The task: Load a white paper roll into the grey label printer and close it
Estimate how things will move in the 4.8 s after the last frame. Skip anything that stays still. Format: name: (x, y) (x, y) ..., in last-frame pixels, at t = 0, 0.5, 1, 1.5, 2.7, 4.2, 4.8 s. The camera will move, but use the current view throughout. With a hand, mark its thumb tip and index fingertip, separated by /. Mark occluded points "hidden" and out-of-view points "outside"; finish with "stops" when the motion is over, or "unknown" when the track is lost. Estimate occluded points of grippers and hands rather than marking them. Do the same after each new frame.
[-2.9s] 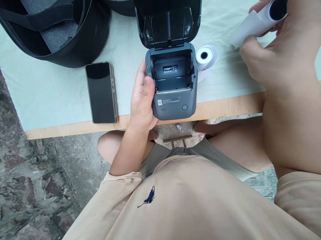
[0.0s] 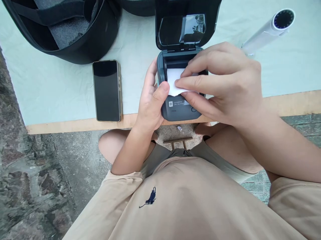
grey label printer: (180, 81) (176, 79) (175, 79) (176, 79) (188, 83) (180, 80) (179, 79)
white paper roll with small core: (180, 80) (177, 78) (176, 80) (178, 80) (189, 91) (185, 107) (180, 109)
left hand: (163, 87)/(165, 57) (171, 101)/(157, 58) (170, 98)/(156, 60) (172, 99)/(160, 65) (181, 117)/(172, 66) (146, 70)/(172, 62) (146, 68)/(170, 60)
right hand: (188, 95)/(182, 90) (189, 84)/(192, 37) (186, 91)/(186, 39) (187, 99)/(183, 51) (235, 40)/outside (198, 73)/(198, 29) (190, 102)/(190, 25)

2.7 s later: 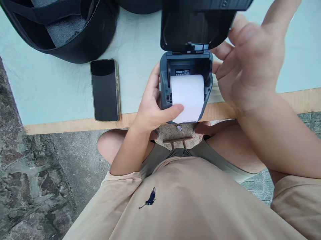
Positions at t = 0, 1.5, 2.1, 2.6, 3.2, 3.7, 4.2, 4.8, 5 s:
grey label printer: (186, 81) (178, 78) (177, 77) (182, 82) (181, 83) (186, 84) (177, 79) stops
white paper roll with small core: (187, 90) (183, 106) (179, 108) (185, 84) (183, 83) (188, 87) (267, 21) (210, 45) (208, 50)
left hand: (179, 116)/(170, 64) (143, 68)/(170, 61) (143, 67)/(167, 58) (160, 73)/(180, 61) (160, 73)/(173, 57) (167, 83)/(172, 55) (155, 68)/(166, 50) (155, 67)/(170, 51) (150, 80)/(165, 58)
right hand: (233, 36)/outside (196, 70)/(196, 26) (189, 101)/(187, 21) unknown

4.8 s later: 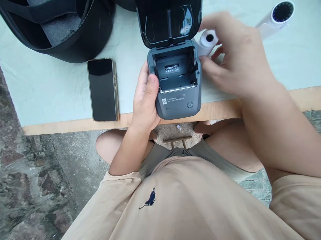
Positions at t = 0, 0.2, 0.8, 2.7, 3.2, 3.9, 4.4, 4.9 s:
white paper roll with small core: (207, 43) (205, 48) (202, 58) (209, 50) stops
thin white paper roll with wide black core: (275, 20) (275, 20) (275, 20) hidden hidden (185, 64) (178, 76) (168, 79)
left hand: (151, 66)/(166, 49) (146, 79)/(161, 56) (146, 78)/(161, 54) (148, 79)/(161, 54) (146, 79)/(160, 53) (159, 82)/(161, 53) (152, 81)/(157, 52) (164, 82)/(162, 61)
right hand: (206, 62)/(193, 33) (199, 61)/(191, 44) (198, 63)/(189, 29) unknown

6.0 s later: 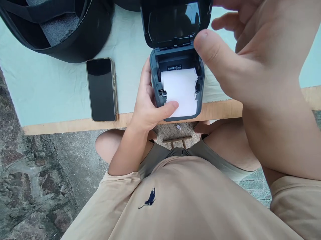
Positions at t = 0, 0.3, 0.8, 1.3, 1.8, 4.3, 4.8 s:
thin white paper roll with wide black core: (180, 85) (177, 86) (180, 104) (178, 110) (178, 110) hidden hidden
left hand: (178, 103)/(160, 52) (175, 103)/(157, 56) (170, 99)/(155, 55) (169, 88)/(167, 62) (141, 73)/(162, 58) (159, 73)/(169, 56) (155, 70)/(168, 52)
right hand: (204, 41)/outside (199, 62)/(186, 39) (196, 85)/(185, 67) (192, 94)/(180, 65) (198, 87)/(183, 59) unknown

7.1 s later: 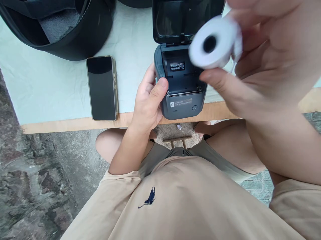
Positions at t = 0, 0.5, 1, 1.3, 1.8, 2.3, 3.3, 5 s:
grey label printer: (182, 78) (182, 77) (176, 76) (172, 75) (171, 74) (170, 74) (179, 76) (176, 75)
white paper roll with small core: hidden (191, 68) (176, 72) (171, 76) (171, 75) (172, 77) (181, 85) (179, 107)
left hand: (164, 79)/(174, 58) (162, 71)/(176, 51) (153, 76)/(166, 54) (164, 82)/(161, 57) (164, 89)/(160, 61) (167, 93)/(158, 62) (175, 102)/(165, 61) (139, 67)/(167, 60)
right hand: (205, 77)/(217, 14) (201, 63)/(194, 65) (185, 83)/(177, 81) (182, 97)/(175, 95) (182, 83)/(182, 30) (183, 94)/(182, 28) unknown

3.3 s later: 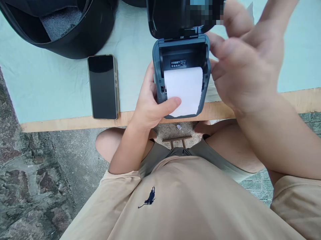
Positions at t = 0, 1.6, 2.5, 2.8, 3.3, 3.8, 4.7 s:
grey label printer: (181, 75) (178, 74) (183, 75) (182, 76) (188, 78) (180, 74) (180, 74)
white paper roll with small core: (184, 84) (181, 105) (185, 75) (184, 75) (190, 83) (253, 30) (214, 59)
left hand: (177, 101)/(167, 60) (141, 65)/(170, 59) (155, 71)/(175, 59) (156, 71)/(176, 57) (168, 75)/(183, 61) (143, 71)/(175, 63) (148, 67)/(175, 62)

